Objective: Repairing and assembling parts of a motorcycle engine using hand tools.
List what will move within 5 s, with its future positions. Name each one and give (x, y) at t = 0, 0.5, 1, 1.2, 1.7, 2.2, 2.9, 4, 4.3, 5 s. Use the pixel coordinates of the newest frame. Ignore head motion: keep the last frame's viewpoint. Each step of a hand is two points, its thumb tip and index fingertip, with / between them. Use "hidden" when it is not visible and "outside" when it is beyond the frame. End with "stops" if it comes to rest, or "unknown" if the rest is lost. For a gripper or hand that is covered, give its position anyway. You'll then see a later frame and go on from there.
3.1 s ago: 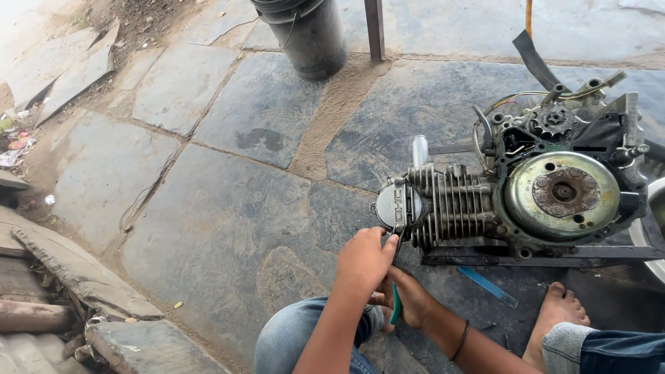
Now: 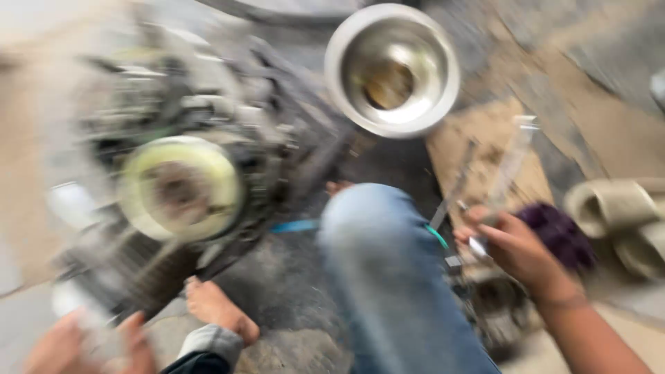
small silver ring spanner: (503, 185) (319, 309) (234, 322) (226, 325) (219, 338) (165, 321) (170, 347) (203, 331) (217, 335) (207, 327)
right hand: (480, 221)/(468, 212) (276, 272)/(282, 282) (211, 316)/(224, 326) (206, 317)/(218, 329) (192, 315)/(198, 334) (149, 319)/(145, 333) (170, 365)/(155, 332) (223, 363)/(220, 366) (233, 369)/(232, 368) (225, 365)/(227, 364)

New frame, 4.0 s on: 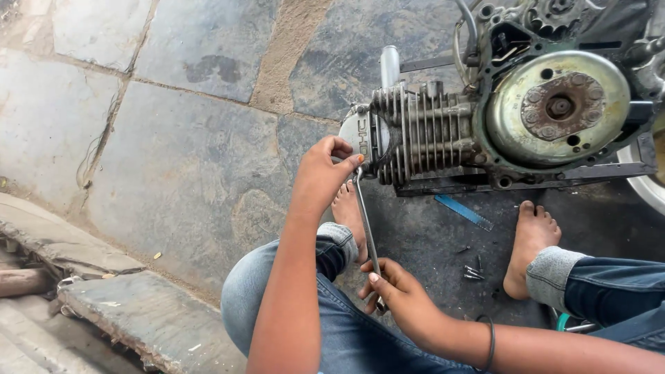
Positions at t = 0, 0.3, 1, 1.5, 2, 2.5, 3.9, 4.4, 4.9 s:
left hand: (361, 159)/(352, 151) (355, 153)/(348, 152) (362, 155)/(356, 153) (365, 166)/(359, 163) (366, 163)/(360, 161) (377, 167)/(360, 178) (360, 158)/(352, 170) (364, 155)/(353, 164) (359, 172)/(353, 180)
right hand: (374, 273)/(362, 273) (373, 284)/(364, 283) (369, 276)/(365, 277) (375, 272)/(366, 273) (386, 265)/(375, 271) (363, 284)/(354, 303) unknown

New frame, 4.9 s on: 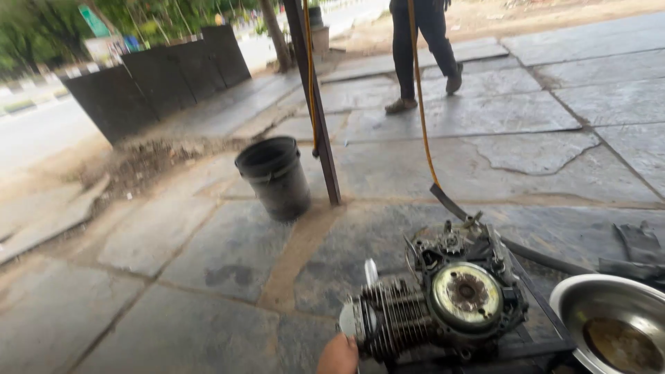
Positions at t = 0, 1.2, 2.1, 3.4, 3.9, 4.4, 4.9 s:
small silver ring spanner: hidden outside outside (383, 372) outside outside (447, 335)
left hand: (352, 333)/(347, 341) (362, 314)/(361, 326) (362, 311)/(362, 327) (357, 310)/(358, 323) (355, 317)/(354, 327) (348, 314)/(346, 321) (362, 288)/(360, 295)

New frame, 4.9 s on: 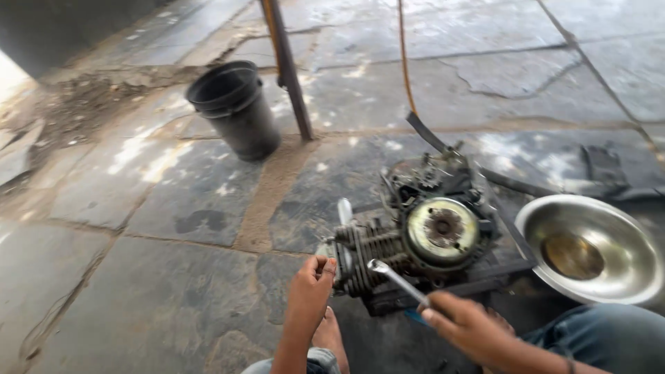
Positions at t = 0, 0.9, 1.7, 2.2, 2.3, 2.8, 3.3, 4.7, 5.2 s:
small silver ring spanner: (423, 298) (532, 255) (485, 260) (491, 260) (487, 262) (493, 302) (503, 282) (541, 272) outside
left hand: (333, 260)/(332, 266) (425, 219)/(419, 214) (427, 255)/(440, 230) (484, 243)/(469, 211) (487, 247)/(468, 213) (527, 345)/(540, 334) (551, 357)/outside (547, 346)/(585, 361) unknown
right hand: (424, 317)/(425, 316) (544, 281)/(534, 253) (509, 287)/(487, 254) (484, 272)/(481, 251) (482, 276)/(478, 258) (478, 285)/(487, 246) (521, 297)/(505, 295) (565, 277)/(546, 258) outside

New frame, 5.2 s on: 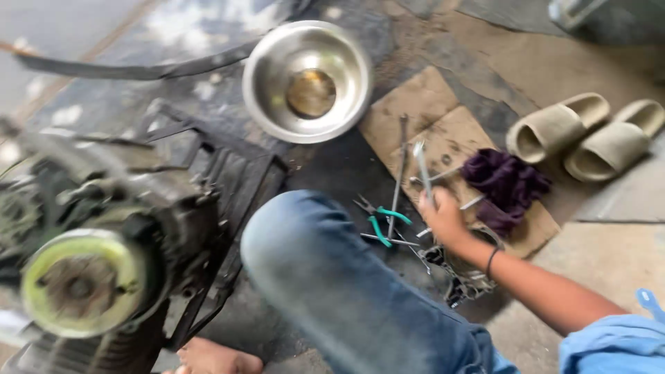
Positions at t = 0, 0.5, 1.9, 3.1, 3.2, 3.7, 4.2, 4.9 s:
long silver ring spanner: (449, 173) (446, 186) (199, 277) (137, 162) (174, 150) (139, 183) (149, 193) (165, 225)
right hand: (421, 199)/(423, 199) (404, 204)/(408, 202) (130, 307)/(159, 295) (94, 135)/(100, 181) (138, 115)/(131, 158) (119, 149)/(96, 182) (126, 176)/(122, 188) (143, 228)/(137, 217)

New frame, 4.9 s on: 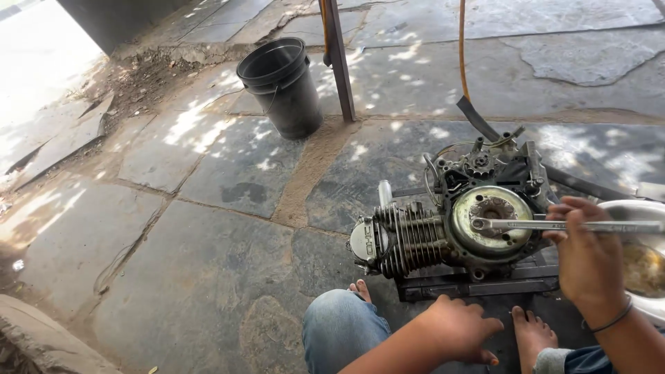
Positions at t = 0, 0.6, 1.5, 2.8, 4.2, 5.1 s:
long silver ring spanner: (569, 225) (574, 261) (594, 279) (535, 310) (455, 303) (523, 269)
left hand: (491, 367)/(493, 331) (469, 365)/(467, 335) (461, 373)/(458, 343) outside/(475, 349) (469, 297)/(487, 301) (498, 317)/(496, 292)
right hand: (571, 216)/(561, 208) (551, 242)/(558, 253) (566, 263)/(575, 257) (499, 308)/(508, 279) (461, 341)/(456, 310) (509, 280)/(508, 275)

